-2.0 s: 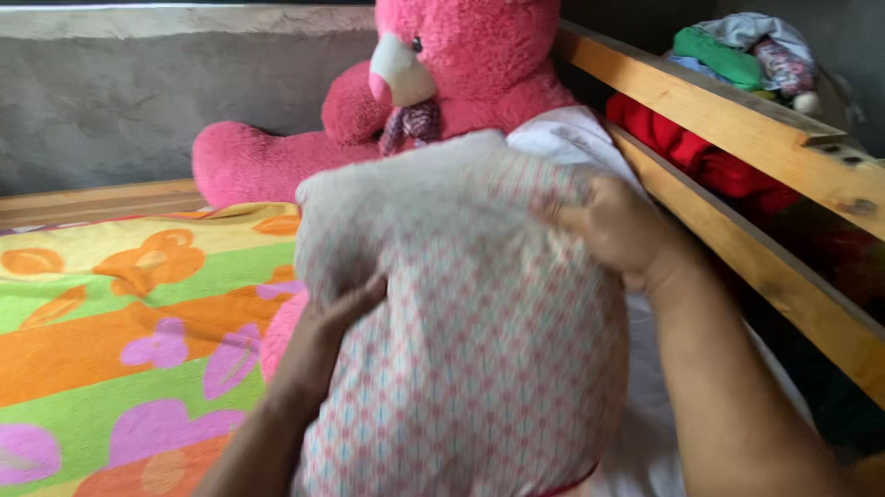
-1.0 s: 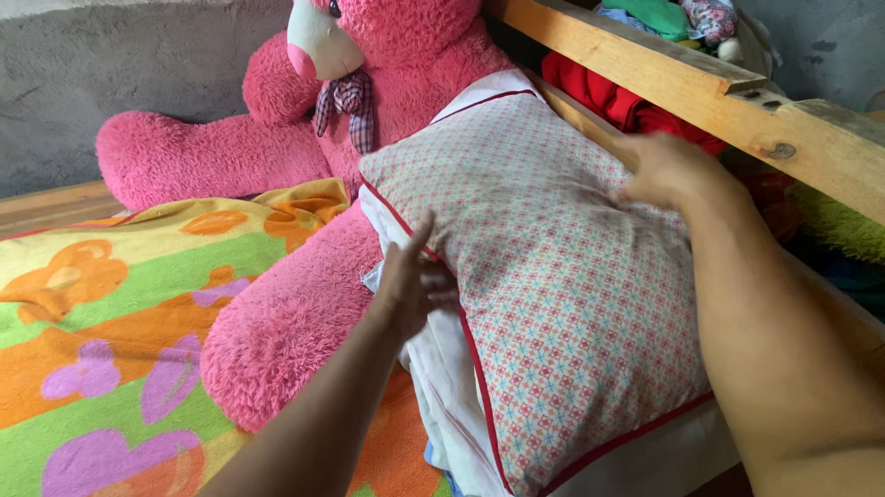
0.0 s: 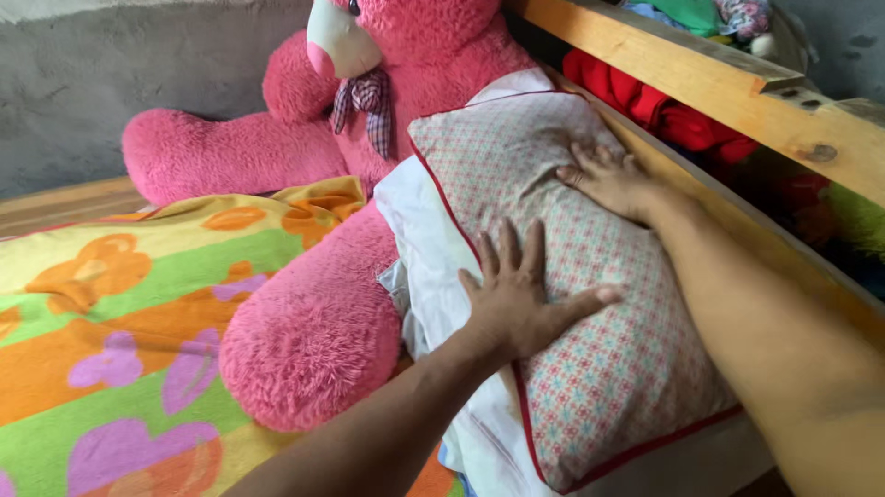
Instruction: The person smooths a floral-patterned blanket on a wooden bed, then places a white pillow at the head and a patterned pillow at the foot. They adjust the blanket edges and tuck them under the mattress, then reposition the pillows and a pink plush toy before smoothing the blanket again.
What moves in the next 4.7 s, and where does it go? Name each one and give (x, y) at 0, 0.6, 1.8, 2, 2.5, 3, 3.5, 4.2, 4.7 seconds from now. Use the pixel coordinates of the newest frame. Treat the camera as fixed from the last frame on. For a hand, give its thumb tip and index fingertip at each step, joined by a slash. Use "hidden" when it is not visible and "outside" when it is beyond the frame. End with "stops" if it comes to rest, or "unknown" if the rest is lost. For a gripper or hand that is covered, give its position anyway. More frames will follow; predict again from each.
patterned pillow with red piping: (574, 276) (400, 202) stops
large pink teddy bear: (362, 159) (362, 159) (362, 159) (362, 159) (362, 159) (362, 159) (362, 159) (349, 246) (313, 243)
striped floral blanket: (131, 345) (131, 345) (9, 428) (24, 420) (46, 385) (55, 374) (64, 378) (58, 391) (58, 391)
left hand: (618, 303)/(531, 218) (398, 445)/(339, 366) (216, 422)/(178, 395) (216, 421)/(183, 395) (258, 324)/(236, 307) (257, 327)/(239, 308) (252, 325)/(234, 306) (251, 324)/(230, 306) (273, 317)/(275, 298)
right hand: (552, 177)/(571, 144) (333, 328)/(313, 262) (270, 280)/(286, 276) (275, 274)/(294, 272) (330, 233)/(352, 218) (352, 203)/(360, 204) (344, 240)/(351, 234) (335, 267)/(352, 245) (360, 278)/(345, 275)

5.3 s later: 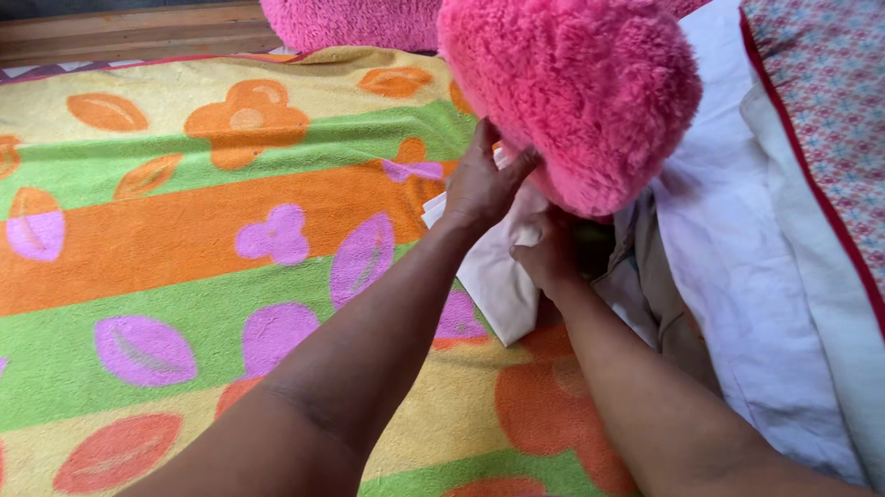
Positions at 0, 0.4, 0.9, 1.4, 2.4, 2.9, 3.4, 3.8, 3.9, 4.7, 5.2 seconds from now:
large pink teddy bear: (567, 90) (570, 89) (547, 113) (645, 91) stops
folded white cloth: (498, 269) (460, 308) (460, 308) (470, 387) outside outside (704, 395) (595, 252) (535, 230) (545, 242) (545, 242)
left hand: (545, 152)/(506, 114) (541, 154)/(495, 124) (522, 196)/(490, 163) (481, 347)/(457, 283) (240, 455)/(287, 423) (470, 408)/(505, 388) (629, 318)/(625, 276) (528, 191)/(485, 152) (460, 160)/(383, 116) outside/(288, 486) outside/(140, 485)
right hand: (517, 251)/(530, 220) (496, 261)/(491, 249) (512, 193)/(538, 153) (538, 283)/(548, 240) (396, 422)/(369, 435) (642, 458)/(594, 346) (770, 378)/(825, 259) (692, 229)/(725, 151) (638, 203)/(671, 162) (470, 424)/(488, 362) (332, 479)/(364, 392)

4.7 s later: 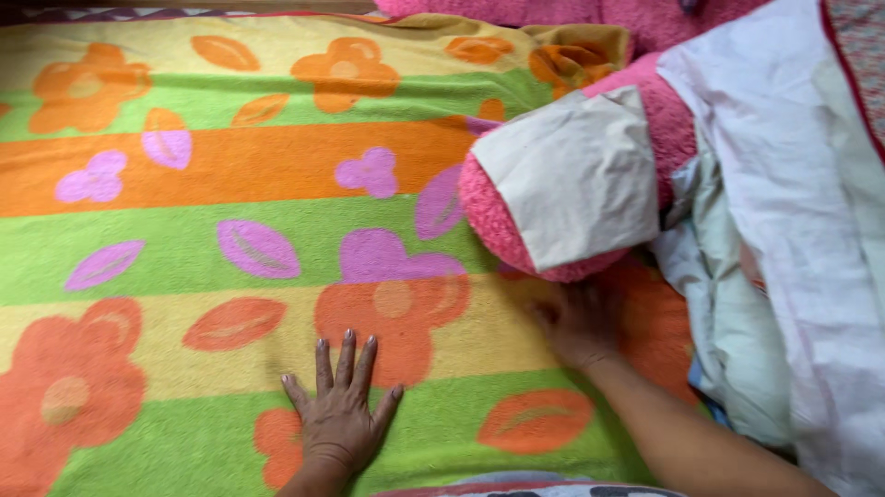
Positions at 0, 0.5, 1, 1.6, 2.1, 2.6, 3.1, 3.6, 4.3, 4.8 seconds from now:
left hand: (399, 390)/(370, 337) (277, 377)/(243, 342) (272, 378)/(247, 348) (216, 406)/(175, 360) (77, 403)/outside (102, 395)/(38, 368) (43, 399)/(22, 347) outside outside outside
right hand: (512, 318)/(529, 274) (398, 348)/(427, 284) (436, 258)/(461, 215) (344, 392)/(339, 338) (342, 369)/(349, 317) (106, 370)/(93, 297) (124, 356)/(128, 307) (133, 351)/(138, 303) (139, 330)/(160, 285) (48, 322)/(81, 269)

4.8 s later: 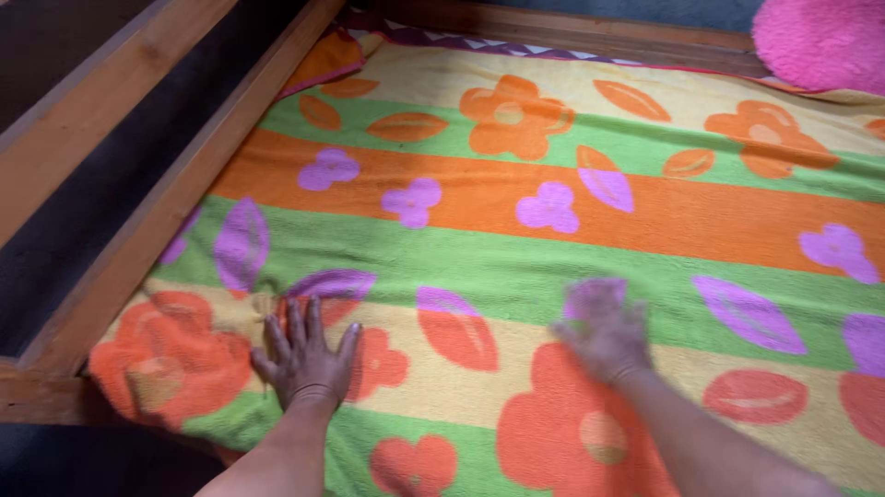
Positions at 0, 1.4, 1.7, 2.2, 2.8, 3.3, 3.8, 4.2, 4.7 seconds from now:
striped floral blanket: (532, 262) (516, 265) (528, 265) (517, 268) (502, 257) (518, 257) (513, 265) (531, 262) (534, 257)
left hand: (354, 328)/(309, 296) (353, 330)/(308, 298) (364, 326)/(319, 296) (352, 324)/(310, 297) (320, 301)/(310, 297) (333, 326)/(302, 303) (233, 422)/(180, 456) (221, 396)/(234, 377) (231, 349)/(221, 327)
right hand: (550, 326)/(569, 279) (527, 293)/(546, 249) (561, 235)/(607, 217) (389, 273)/(391, 232) (304, 243)/(320, 201) (334, 344)/(334, 293) outside/(284, 424) (352, 399)/(332, 388) (376, 367)/(351, 342)

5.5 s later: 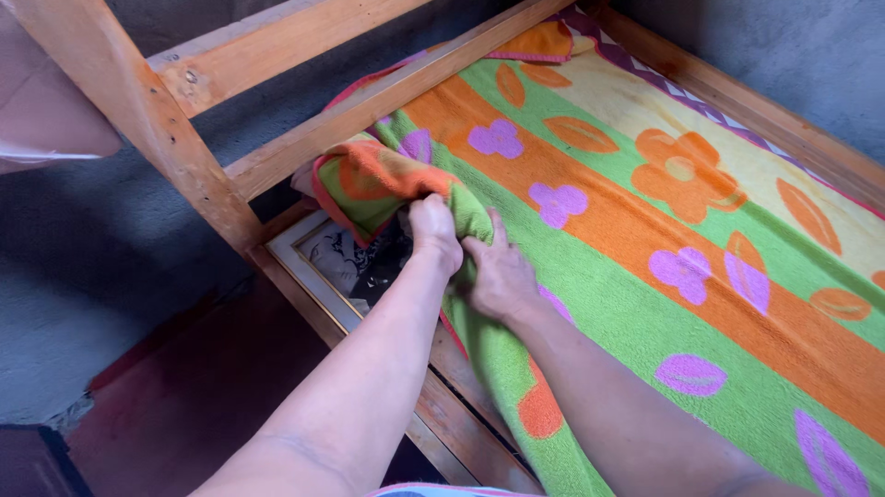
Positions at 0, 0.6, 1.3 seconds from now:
left hand: (444, 193)/(450, 185) (379, 219)/(381, 203) (404, 291)/(377, 260)
right hand: (470, 292)/(465, 251) (497, 273)/(468, 236) (485, 277)/(459, 242)

